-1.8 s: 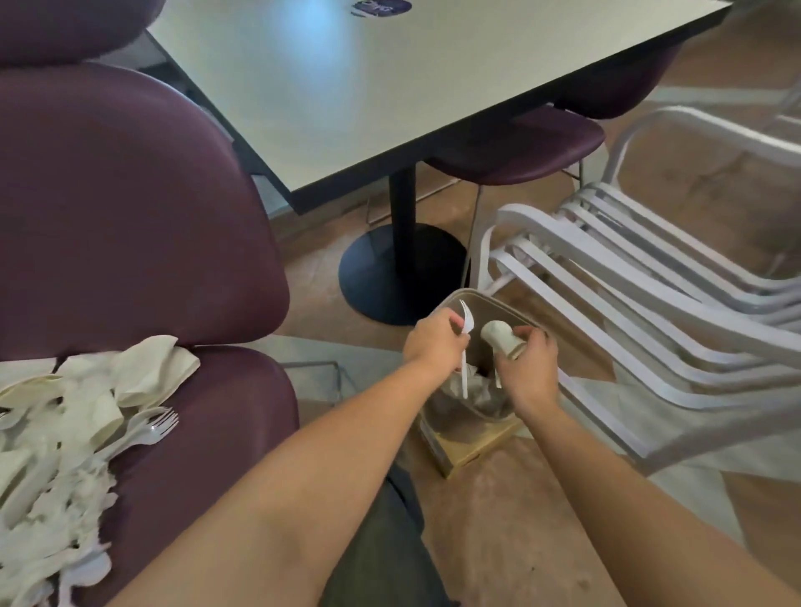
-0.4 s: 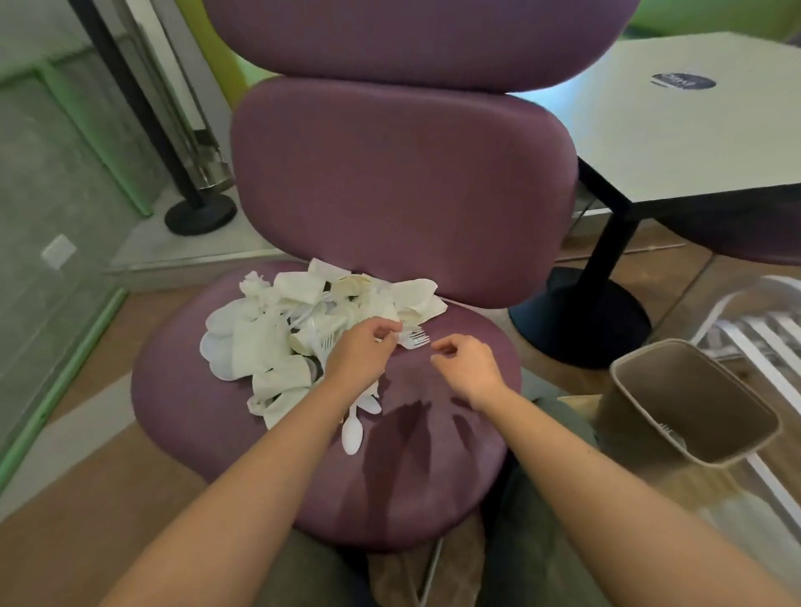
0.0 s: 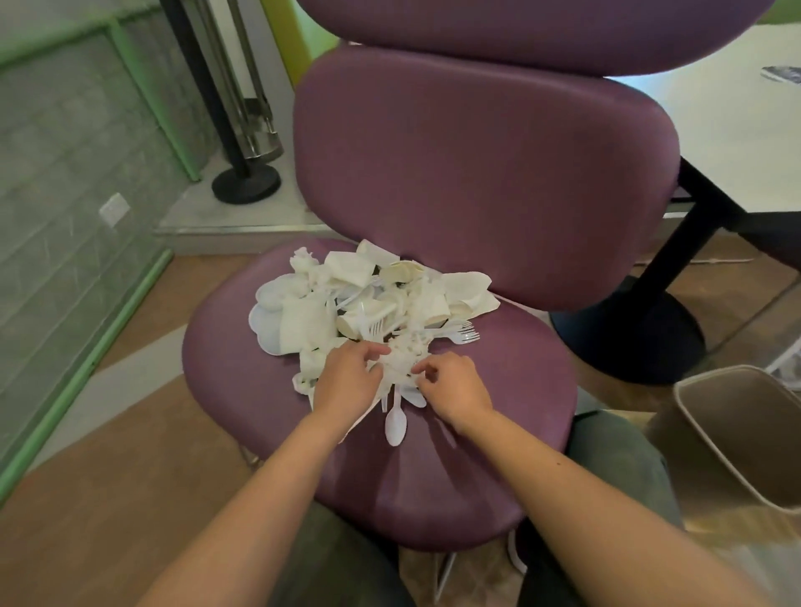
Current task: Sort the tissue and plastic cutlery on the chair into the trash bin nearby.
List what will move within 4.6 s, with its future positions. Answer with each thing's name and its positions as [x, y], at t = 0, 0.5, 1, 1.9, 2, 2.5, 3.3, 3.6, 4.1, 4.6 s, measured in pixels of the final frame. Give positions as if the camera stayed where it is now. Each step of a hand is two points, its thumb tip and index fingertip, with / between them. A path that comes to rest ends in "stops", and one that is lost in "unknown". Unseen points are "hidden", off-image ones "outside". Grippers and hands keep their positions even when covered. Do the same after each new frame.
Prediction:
crumpled tissue wad: [399, 367] [390, 367] [386, 375] [373, 381] [370, 383] [380, 373] [338, 400] [343, 400] [366, 393] [335, 389]
left hand: [378, 365]/[392, 351] [398, 375]/[396, 350] [380, 359]/[394, 359] [349, 358]/[366, 351] [355, 359]/[370, 352] [372, 345]/[389, 337] [338, 353]/[342, 368] [346, 351]/[354, 351] [360, 341]/[384, 371] [332, 364]/[344, 355]
right hand: [423, 376]/[412, 370] [411, 362]/[406, 360] [399, 377]/[393, 355] [394, 369]/[393, 364] [400, 357]/[397, 358] [376, 363]/[381, 351] [378, 382]/[369, 373] [391, 355]/[386, 357] [376, 343]/[367, 339] [355, 385]/[354, 374]

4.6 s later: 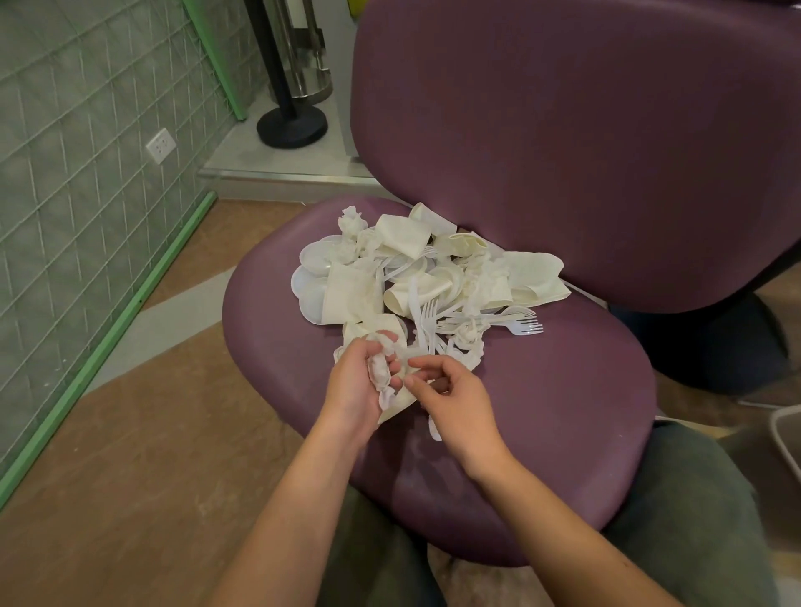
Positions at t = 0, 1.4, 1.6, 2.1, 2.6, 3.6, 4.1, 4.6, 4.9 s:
crumpled tissue wad: [382, 374] [409, 400] [419, 398] [485, 361] [716, 390] outside [792, 477] stops
left hand: [383, 348]/[397, 340] [416, 329]/[437, 349] [442, 329]/[464, 351] [500, 336]/[505, 312] [770, 398]/[784, 412] outside [766, 381]/[771, 377] [552, 333]/[561, 329] [511, 322]/[505, 302]
right hand: [406, 375]/[405, 362] [471, 362]/[471, 358] [467, 357]/[464, 356] [501, 392]/[508, 350] [773, 417]/[794, 383] outside outside/[793, 392] [619, 360]/[607, 355] [558, 343]/[554, 336]

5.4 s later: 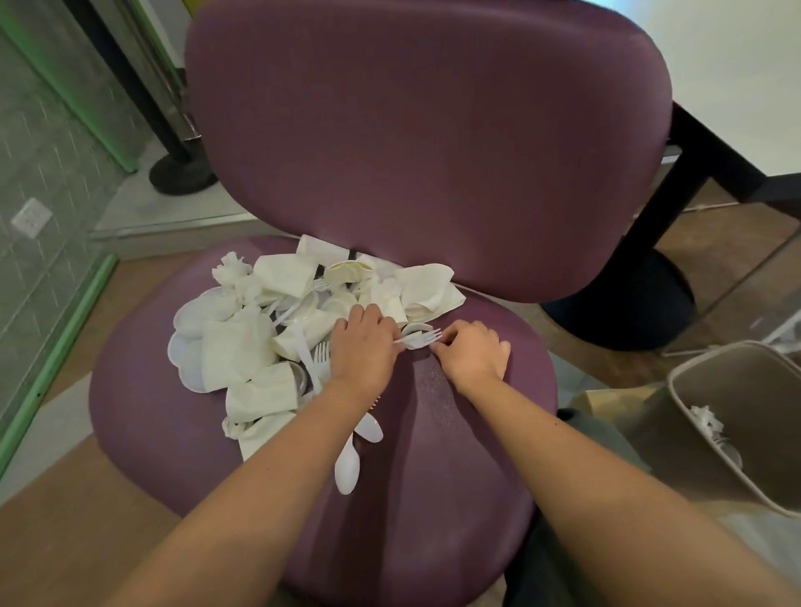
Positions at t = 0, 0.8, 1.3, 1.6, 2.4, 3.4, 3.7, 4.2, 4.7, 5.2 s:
white plastic fork: hidden [507, 343] [703, 382] [745, 397] hidden hidden hidden hidden hidden hidden
white plastic fork: [419, 339] [528, 299] [740, 343] outside hidden hidden hidden hidden hidden hidden
small crumpled tissue wad: hidden [445, 388] [445, 388] [445, 388] [445, 388] [378, 371] [338, 373] [350, 367] [360, 368] [343, 379]
left hand: [406, 337]/[393, 327] [529, 304]/[516, 300] [711, 359]/[718, 354] [759, 378]/[746, 365] [684, 354]/[684, 349] [392, 360]/[388, 369] [344, 359]/[341, 360] [332, 362]/[348, 357] [382, 373]/[367, 329] [340, 340]/[335, 338]
right hand: [435, 339]/[444, 336] [511, 334]/[514, 334] [714, 374]/[706, 368] [791, 415]/[798, 406] [709, 379]/[700, 363] [431, 379]/[421, 370] [378, 362]/[383, 339] [383, 357]/[377, 348] [376, 362]/[368, 357] [346, 382]/[349, 369]

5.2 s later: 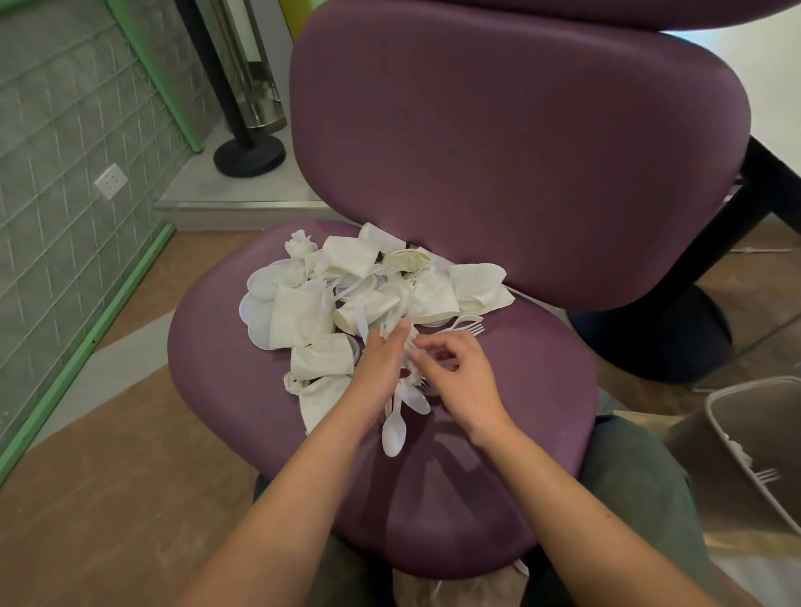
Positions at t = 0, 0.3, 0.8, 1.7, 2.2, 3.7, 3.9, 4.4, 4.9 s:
small crumpled tissue wad: [411, 348] [395, 354] [381, 349] [404, 316] [487, 336] [747, 438] hidden hidden hidden
left hand: [408, 314]/[399, 314] [389, 337]/[403, 321] [373, 331]/[393, 333] [392, 304]/[406, 299] [492, 319]/[515, 320] [701, 415]/[702, 400] [692, 378]/[701, 371] [490, 337]/[500, 331] [453, 331]/[443, 321]
right hand: [410, 352]/[412, 341] [401, 364]/[400, 360] [389, 343]/[383, 336] [422, 309]/[422, 313] [478, 350]/[484, 325] [769, 432]/[753, 418] [735, 388]/[719, 375] [549, 368]/[537, 363] [505, 360]/[490, 356]

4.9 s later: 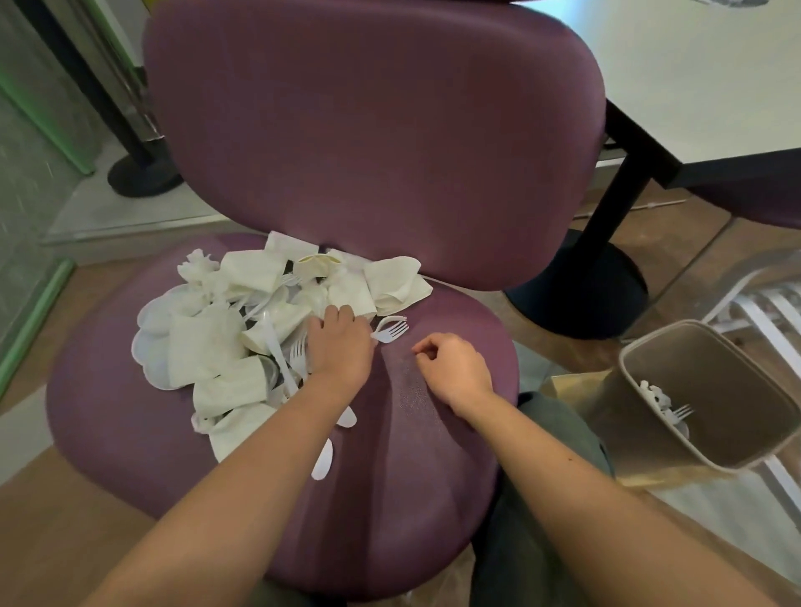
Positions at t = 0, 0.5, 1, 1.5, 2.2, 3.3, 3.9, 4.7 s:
white plastic fork: hidden [422, 309] [546, 342] [672, 371] hidden hidden hidden hidden
white plastic fork: [388, 333] [414, 336] [571, 342] [741, 359] hidden hidden hidden hidden
crushed paper cup: [230, 388] [230, 388] [230, 388] hidden hidden [232, 372] [219, 367] [409, 322]
white plastic spoon: [323, 459] [323, 459] [323, 459] [323, 459] [323, 459] [323, 459] [332, 399] [479, 320]
left hand: [373, 333]/[362, 323] [424, 323]/[418, 322] [558, 336]/[542, 349] [678, 360]/[676, 348] [684, 351]/[675, 345] [274, 396]/[278, 374] [216, 381]/[219, 363] [387, 302]/[383, 303]
right hand: [426, 353]/[412, 352] [432, 329]/[428, 321] [578, 329]/[557, 333] [721, 368]/[722, 379] [695, 374]/[695, 363] [357, 402]/[343, 395] [341, 427]/[343, 400] [480, 334]/[484, 345]

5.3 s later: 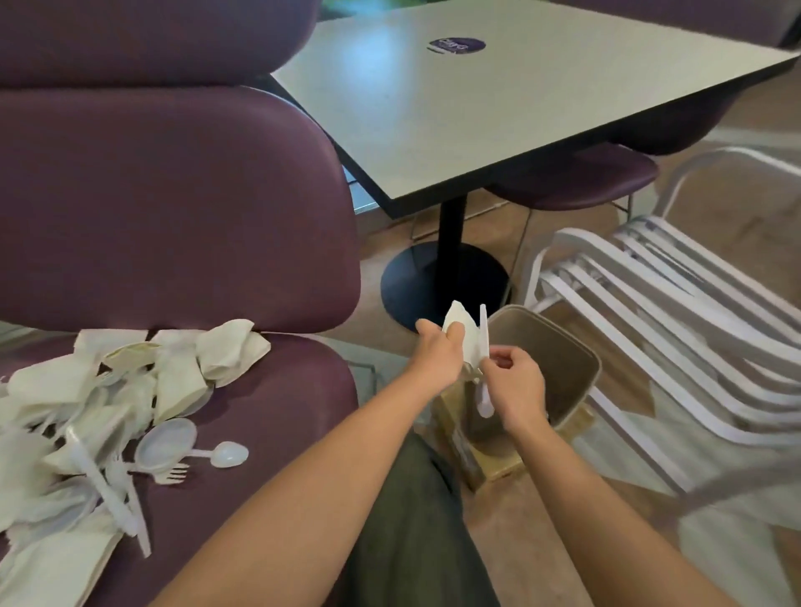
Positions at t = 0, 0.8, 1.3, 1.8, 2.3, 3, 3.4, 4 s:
flattened paper cup: [63, 563] [63, 563] [63, 563] [80, 557] [67, 582] [128, 467] [357, 346] [503, 345]
white plastic spoon: [220, 454] [220, 454] [218, 454] [217, 453] [214, 465] [270, 393] [398, 359] [536, 343]
left hand: [455, 324]/[441, 334] [486, 322]/[484, 324] [274, 364]/[285, 354] [79, 546]/[70, 507] [89, 572]/[37, 530] [106, 439]/[110, 419] [353, 349]/[343, 323] [509, 345]/[491, 325]
right hand: [486, 360]/[485, 351] [497, 361]/[497, 347] [325, 388]/[318, 381] [225, 455]/[218, 440] [224, 470]/[231, 451] [297, 406]/[296, 424] [398, 357]/[389, 362] [531, 362]/[534, 356]

